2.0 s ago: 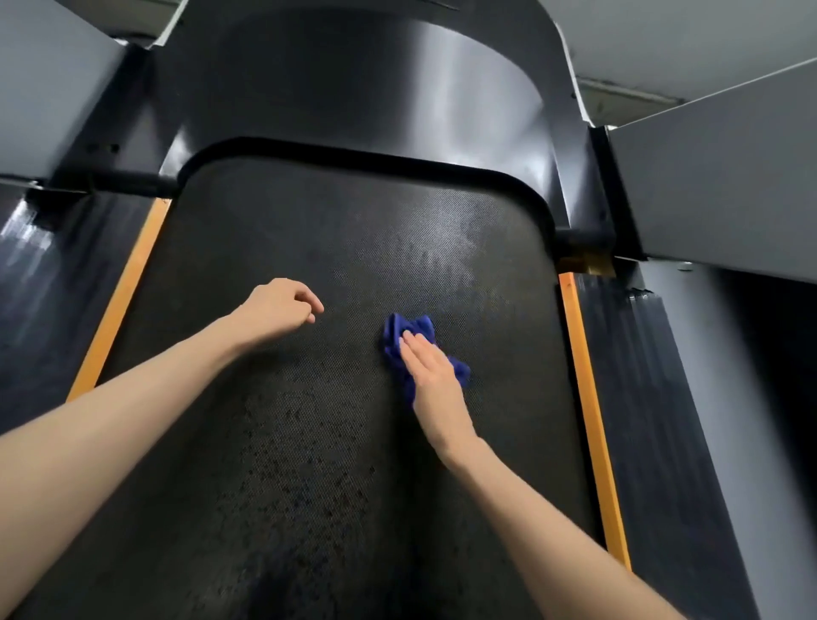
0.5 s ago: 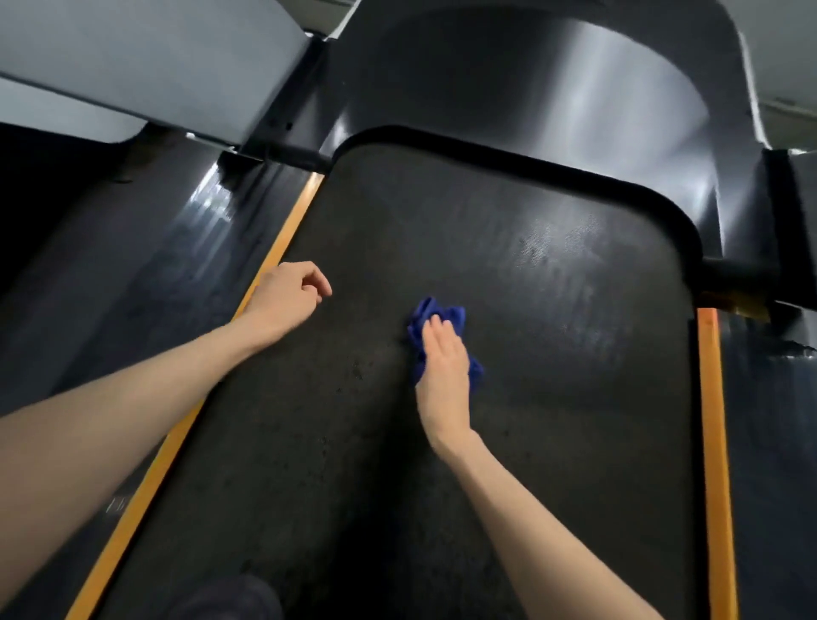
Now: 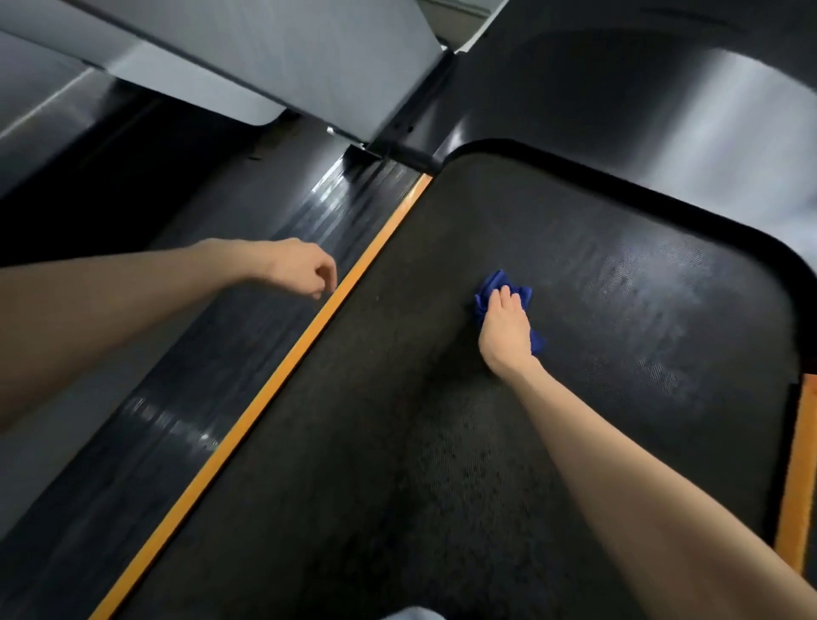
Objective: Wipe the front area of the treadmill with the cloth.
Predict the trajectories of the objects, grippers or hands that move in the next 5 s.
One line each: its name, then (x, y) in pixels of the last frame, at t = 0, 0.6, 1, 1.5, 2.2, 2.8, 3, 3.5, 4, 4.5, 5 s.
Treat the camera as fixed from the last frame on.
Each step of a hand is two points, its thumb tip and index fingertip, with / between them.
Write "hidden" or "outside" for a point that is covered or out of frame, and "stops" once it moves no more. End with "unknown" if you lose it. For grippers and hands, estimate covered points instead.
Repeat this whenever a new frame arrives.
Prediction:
blue cloth: (504, 311) (497, 347) (506, 419) (489, 367) (450, 321) (374, 323) (391, 311) (439, 341) (389, 382) (454, 430) (479, 372)
left hand: (321, 286)/(336, 291) (371, 310)/(382, 315) (421, 311)/(436, 307) (359, 328)/(379, 326) (303, 318)/(317, 309) (299, 332)/(322, 295) (307, 332)/(328, 300) (317, 346)/(338, 315) (323, 367)/(346, 341) (352, 376)/(377, 346) (380, 364)/(399, 335)
right hand: (494, 320)/(501, 284) (482, 359)/(483, 334) (499, 423)/(501, 377) (471, 376)/(479, 339) (449, 332)/(448, 292) (364, 338)/(344, 301) (393, 323)/(384, 283) (436, 366)/(431, 331) (385, 407)/(367, 371) (478, 453)/(449, 421) (464, 371)/(478, 342)

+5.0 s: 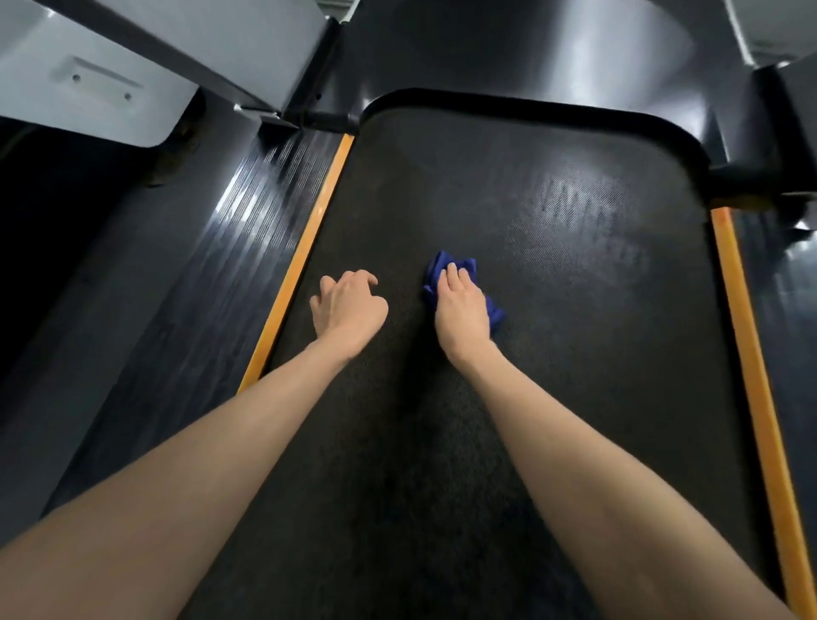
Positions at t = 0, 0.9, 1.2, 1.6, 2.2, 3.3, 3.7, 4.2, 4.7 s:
blue cloth: (457, 291) (586, 311) (585, 319) (558, 353) (650, 326) (562, 390) (567, 389) (621, 440) (641, 426)
left hand: (364, 302)/(373, 274) (395, 308)/(405, 297) (431, 297)/(446, 292) (468, 293)/(478, 286) (465, 305)/(483, 302) (460, 327)/(477, 327) (458, 333)/(475, 336) (468, 347)/(491, 354) (453, 344)/(470, 340)
right hand: (443, 294)/(447, 266) (572, 323)/(579, 297) (589, 332)/(580, 305) (572, 373)/(548, 337) (656, 337)/(659, 299) (576, 427)/(544, 380) (572, 414)/(551, 373) (627, 474)/(604, 410) (661, 458)/(639, 399)

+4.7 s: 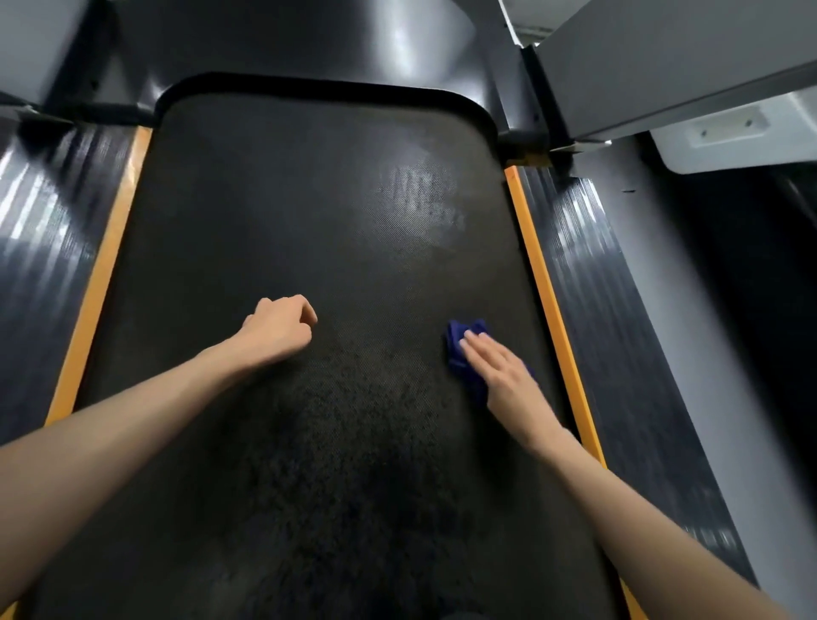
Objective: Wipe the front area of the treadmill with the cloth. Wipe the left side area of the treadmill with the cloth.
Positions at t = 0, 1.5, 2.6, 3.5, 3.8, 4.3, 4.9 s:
blue cloth: (475, 359) (356, 386) (361, 292) (287, 334) (270, 340) (233, 335) (216, 364)
left hand: (294, 327)/(314, 320) (200, 353)/(198, 317) (142, 385)/(165, 364) (131, 412)/(149, 386) (133, 398)/(154, 367) (273, 351)/(251, 308) (209, 376)/(217, 345)
right hand: (494, 381)/(468, 337) (371, 412)/(334, 396) (374, 304)/(354, 271) (300, 366)/(265, 341) (282, 367)/(244, 330) (302, 305)/(287, 299) (320, 318)/(298, 303)

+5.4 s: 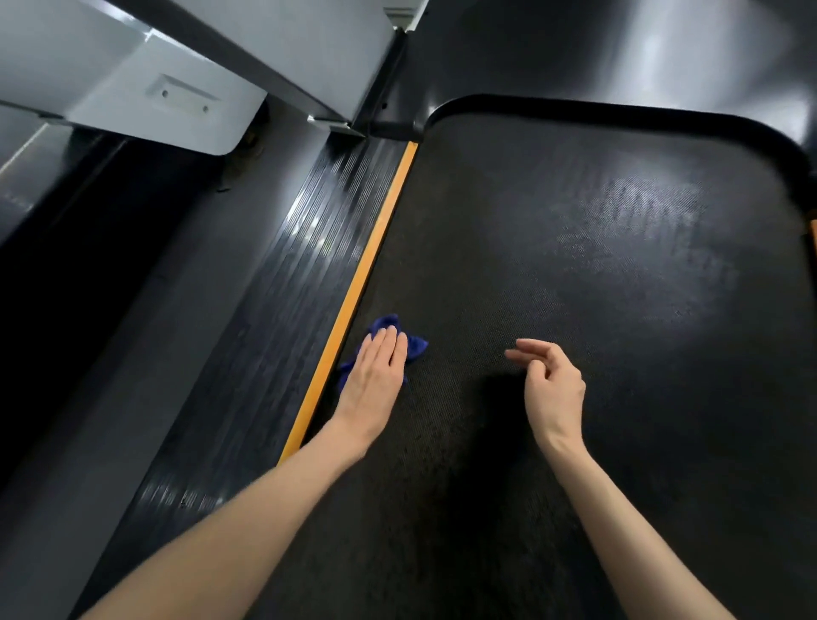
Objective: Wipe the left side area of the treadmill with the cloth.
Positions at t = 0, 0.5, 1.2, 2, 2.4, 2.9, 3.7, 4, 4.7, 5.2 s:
blue cloth: (383, 352) (388, 303) (379, 345) (391, 338) (382, 411) (560, 386) (416, 412) (551, 361) (360, 434) (349, 453)
left hand: (381, 366)/(398, 318) (395, 311)/(398, 275) (339, 293)/(360, 292) (299, 363)/(331, 365) (297, 365)/(330, 355) (359, 365)/(382, 359) (337, 415)/(352, 400) (301, 399)/(322, 387) (282, 458)/(295, 440) (270, 461)/(291, 442)
right hand: (539, 365)/(519, 343) (519, 334)/(496, 316) (355, 360)/(364, 318) (368, 341)/(370, 335) (364, 430)/(361, 429) (558, 398)/(552, 356) (401, 432)/(392, 401) (550, 368)/(538, 342) (353, 453)/(338, 440) (346, 477)/(332, 460)

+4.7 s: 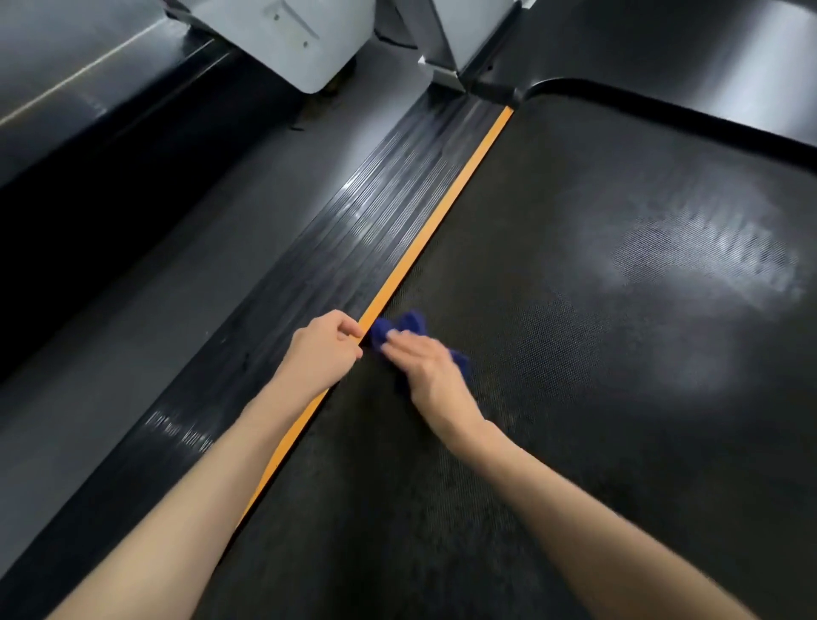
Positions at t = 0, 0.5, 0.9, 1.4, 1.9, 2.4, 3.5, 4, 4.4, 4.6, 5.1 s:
blue cloth: (416, 348) (402, 361) (414, 391) (453, 452) (501, 457) (460, 431) (693, 475) (665, 480) (600, 460) (761, 490) (797, 446)
left hand: (351, 341)/(364, 330) (343, 338)/(362, 328) (357, 338)/(377, 333) (414, 354)/(433, 352) (468, 367)/(484, 360) (448, 354)/(463, 349) (515, 381)/(527, 373) (539, 395)/(547, 385) (585, 403)/(594, 389) (570, 414)/(577, 399) (603, 417)/(609, 404)
right hand: (408, 361)/(393, 350) (399, 379)/(382, 367) (411, 408)/(386, 393) (465, 478)/(431, 458) (513, 474)/(483, 458) (463, 445)/(438, 424) (700, 487)/(685, 444) (655, 492)/(645, 453) (598, 490)/(581, 444) (758, 502)/(755, 462) (785, 449)/(794, 419)

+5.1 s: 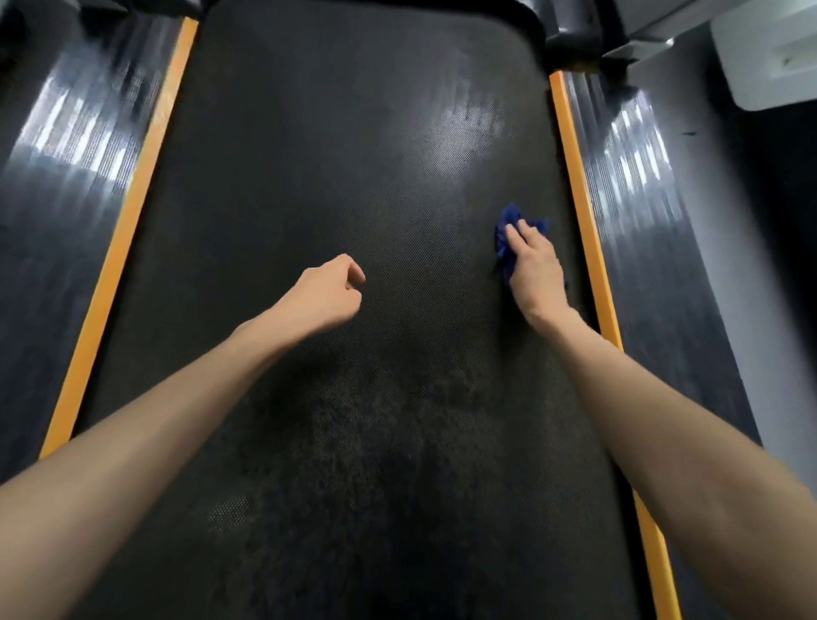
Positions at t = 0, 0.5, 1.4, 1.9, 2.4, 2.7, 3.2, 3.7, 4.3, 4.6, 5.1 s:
blue cloth: (521, 244) (549, 272) (569, 364) (555, 282) (388, 376) (554, 347) (533, 332) (532, 328) (450, 330) (468, 298) (387, 307)
left hand: (354, 288)/(364, 275) (375, 296)/(384, 285) (379, 311)/(393, 300) (379, 326)/(389, 312) (354, 325)/(364, 312) (339, 334)/(351, 324) (317, 332)/(334, 319) (316, 344)/(331, 332) (283, 337)/(294, 327) (242, 360)/(250, 361) (194, 349)/(180, 385)
right hand: (514, 251)/(514, 225) (545, 280)/(545, 249) (563, 366)/(571, 324) (556, 281)/(555, 250) (375, 395)/(361, 375) (550, 351)/(552, 322) (538, 339)/(538, 317) (541, 335)/(542, 309) (441, 332)/(443, 319) (456, 297)/(460, 275) (381, 325)/(369, 294)

